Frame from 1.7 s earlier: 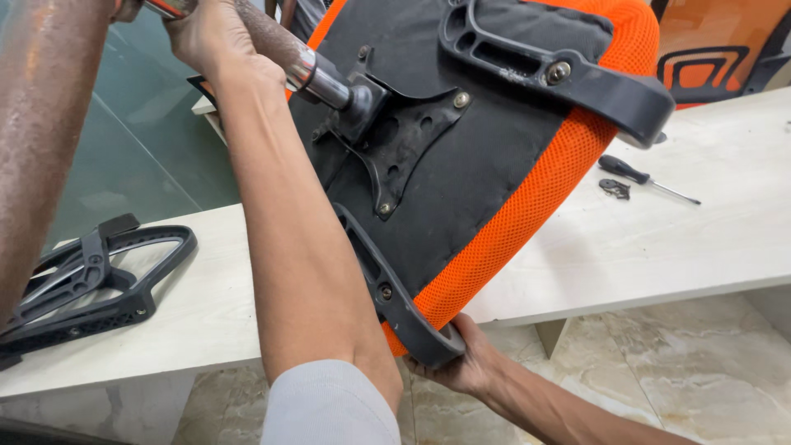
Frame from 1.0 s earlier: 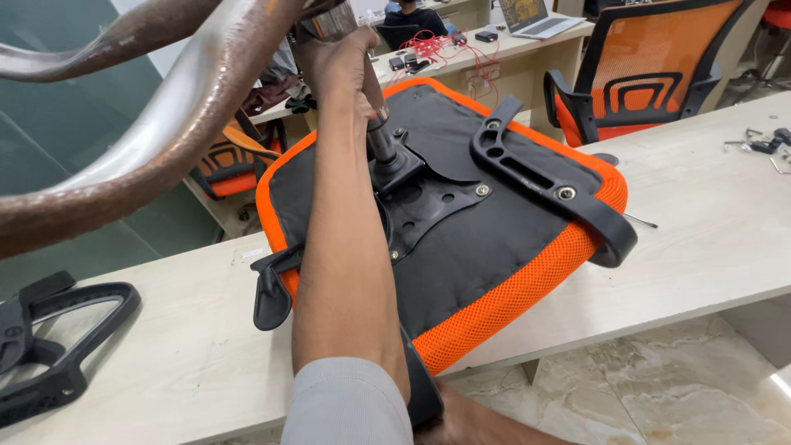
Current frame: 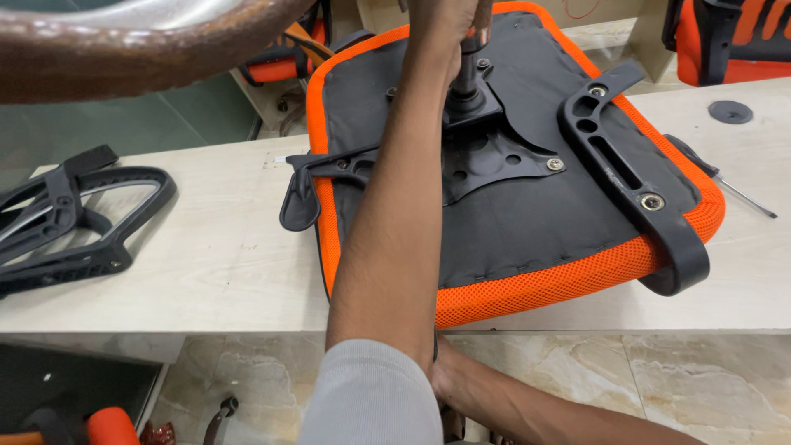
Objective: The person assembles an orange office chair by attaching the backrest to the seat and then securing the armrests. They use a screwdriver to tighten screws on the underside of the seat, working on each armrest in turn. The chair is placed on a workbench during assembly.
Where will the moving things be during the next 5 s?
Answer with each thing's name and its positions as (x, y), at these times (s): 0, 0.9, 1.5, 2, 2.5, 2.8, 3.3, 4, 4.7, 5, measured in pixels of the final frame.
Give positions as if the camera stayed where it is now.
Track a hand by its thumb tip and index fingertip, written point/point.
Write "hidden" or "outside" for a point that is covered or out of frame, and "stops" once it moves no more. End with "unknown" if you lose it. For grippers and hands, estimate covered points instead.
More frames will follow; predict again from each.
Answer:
orange office chair with black underside: (476, 155) (484, 131) (488, 106) (491, 111) (494, 111) (495, 114) (497, 114) (498, 111) (485, 113) (485, 113)
right hand: (391, 315)/(361, 332) (722, 212)/(685, 206) (703, 222)/(661, 225) (703, 237)/(657, 243) (710, 234)/(670, 242) (652, 261)/(703, 231) (620, 275)/(677, 241) (620, 279)/(676, 249) (727, 325)/(712, 301) outside

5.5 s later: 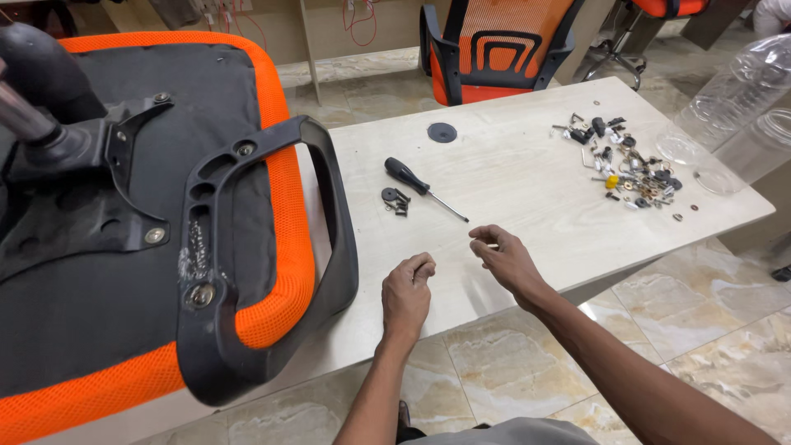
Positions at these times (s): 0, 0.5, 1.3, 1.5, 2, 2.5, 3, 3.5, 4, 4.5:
orange office chair with black underside: (74, 216) (74, 216) (59, 205) (68, 197) (29, 202) (55, 195) (56, 181) stops
black-handled screwdriver: (424, 189) (420, 190) (361, 142) (295, 141) (141, 140) (121, 158) (138, 146) (29, 121) (92, 80) (89, 103)
left hand: (432, 267)/(429, 269) (402, 263)/(406, 272) (309, 317)/(318, 309) (178, 397)/(192, 371) (40, 384)/(39, 356) (93, 300)/(108, 267) (64, 284)/(80, 249) (38, 246)/(64, 235) (29, 179)/(48, 164) (18, 162)/(43, 148)
right hand: (474, 246)/(474, 241) (436, 207)/(438, 199) (352, 200)/(353, 199) (271, 216)/(270, 215) (92, 228)/(94, 231) (78, 232)/(73, 244) (53, 218)/(48, 229) outside outside outside

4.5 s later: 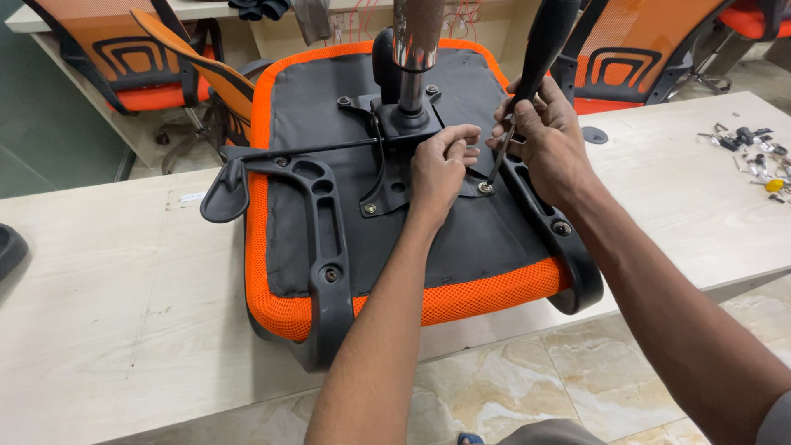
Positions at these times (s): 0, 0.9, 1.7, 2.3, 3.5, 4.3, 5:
black-handled screwdriver: (523, 96) (524, 96) (522, 101) (508, 96) (515, 95) (504, 86) (515, 92)
left hand: (462, 141)/(478, 131) (497, 161)/(511, 154) (494, 163)/(510, 159) (499, 162)/(504, 161) (504, 166)/(506, 161) (508, 168)/(500, 164) (515, 166)/(495, 162)
right hand: (519, 99)/(512, 90) (514, 84)/(521, 63) (511, 65)/(525, 55) (479, 51)/(503, 77) outside/(538, 14) (496, 64)/(504, 49) (503, 90)/(501, 82)

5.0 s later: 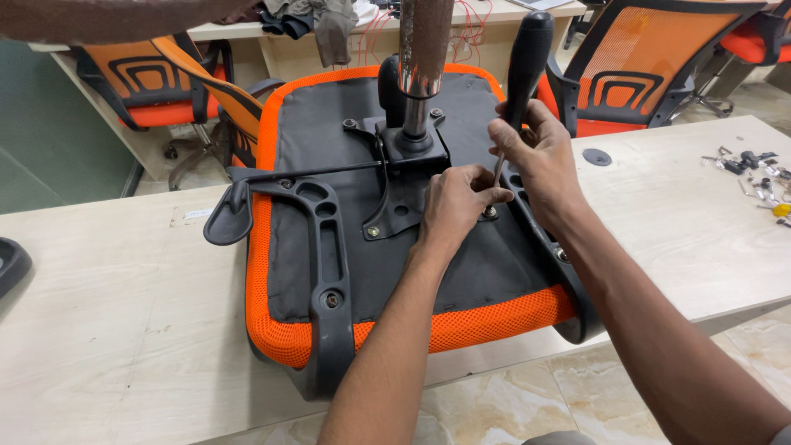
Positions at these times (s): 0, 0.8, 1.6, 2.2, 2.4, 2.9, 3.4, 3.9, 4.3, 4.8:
black-handled screwdriver: (512, 121) (494, 123) (509, 127) (515, 126) (495, 130) (506, 122) (496, 128) (516, 128) (510, 124) (520, 123)
left hand: (513, 193)/(494, 188) (501, 183)/(498, 173) (505, 188)/(503, 179) (497, 192)/(499, 181) (488, 190)/(497, 181) (504, 189)/(495, 184) stops
right hand: (500, 120)/(499, 111) (487, 142)/(495, 126) (499, 150)/(496, 148) (497, 150)/(496, 150) (490, 158)/(484, 157) (493, 155)/(489, 153) (495, 157)/(488, 157) (501, 155)/(494, 158) stops

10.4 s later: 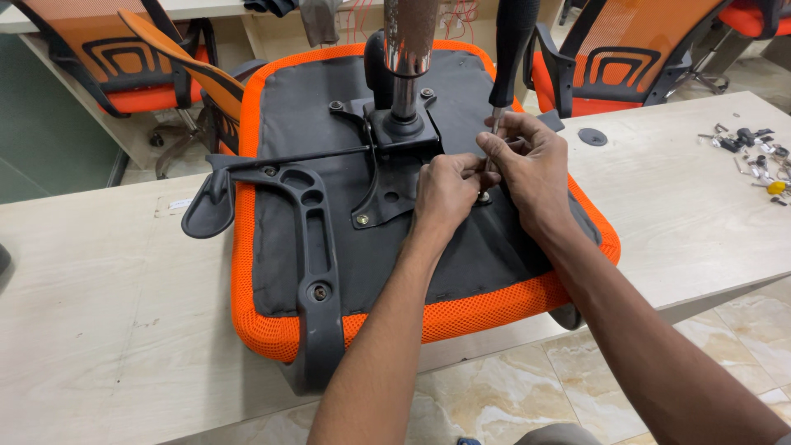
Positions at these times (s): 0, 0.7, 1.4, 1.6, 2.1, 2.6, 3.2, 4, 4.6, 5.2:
black-handled screwdriver: (501, 98) (503, 101) (512, 101) (503, 101) (508, 100) (516, 97) (506, 94) (502, 97) (501, 97) (521, 94)
left hand: (486, 173)/(494, 164) (493, 177)/(493, 171) (493, 172)/(496, 167) (495, 170)/(496, 162) (504, 169)/(502, 166) stops
right hand: (482, 138)/(488, 129) (483, 137)/(496, 134) (493, 130)/(490, 130) (493, 126)/(484, 124) (515, 100)/(502, 92) (511, 96)/(521, 87) (520, 85)/(502, 85) (519, 90)/(506, 89) (523, 88)/(493, 92) (527, 92)/(510, 86)

